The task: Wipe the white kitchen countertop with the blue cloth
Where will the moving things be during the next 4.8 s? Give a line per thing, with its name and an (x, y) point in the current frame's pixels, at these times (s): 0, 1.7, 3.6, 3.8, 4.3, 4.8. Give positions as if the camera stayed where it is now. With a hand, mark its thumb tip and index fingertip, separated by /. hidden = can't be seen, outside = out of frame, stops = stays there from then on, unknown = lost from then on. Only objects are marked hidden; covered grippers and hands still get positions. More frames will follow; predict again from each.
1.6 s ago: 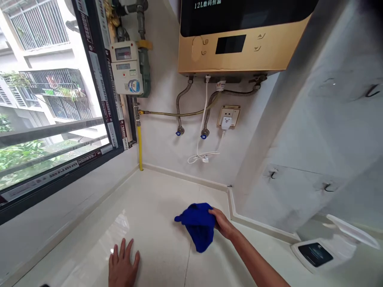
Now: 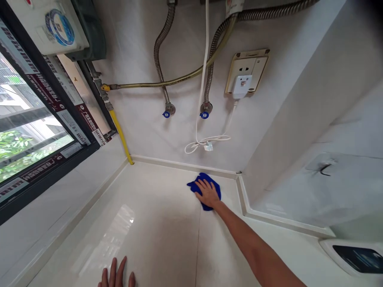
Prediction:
right hand: (197, 193)/(197, 183) (199, 190)/(204, 182) outside outside outside outside

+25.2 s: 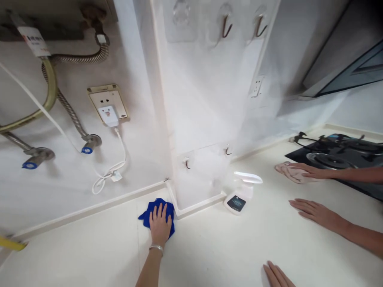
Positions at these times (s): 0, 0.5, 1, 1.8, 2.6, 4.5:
blue cloth: (158, 217) (157, 199) (161, 225) outside outside outside
left hand: (167, 216)/(166, 205) (165, 197)/(164, 188) (171, 224)/(169, 212) outside/(251, 268) outside outside

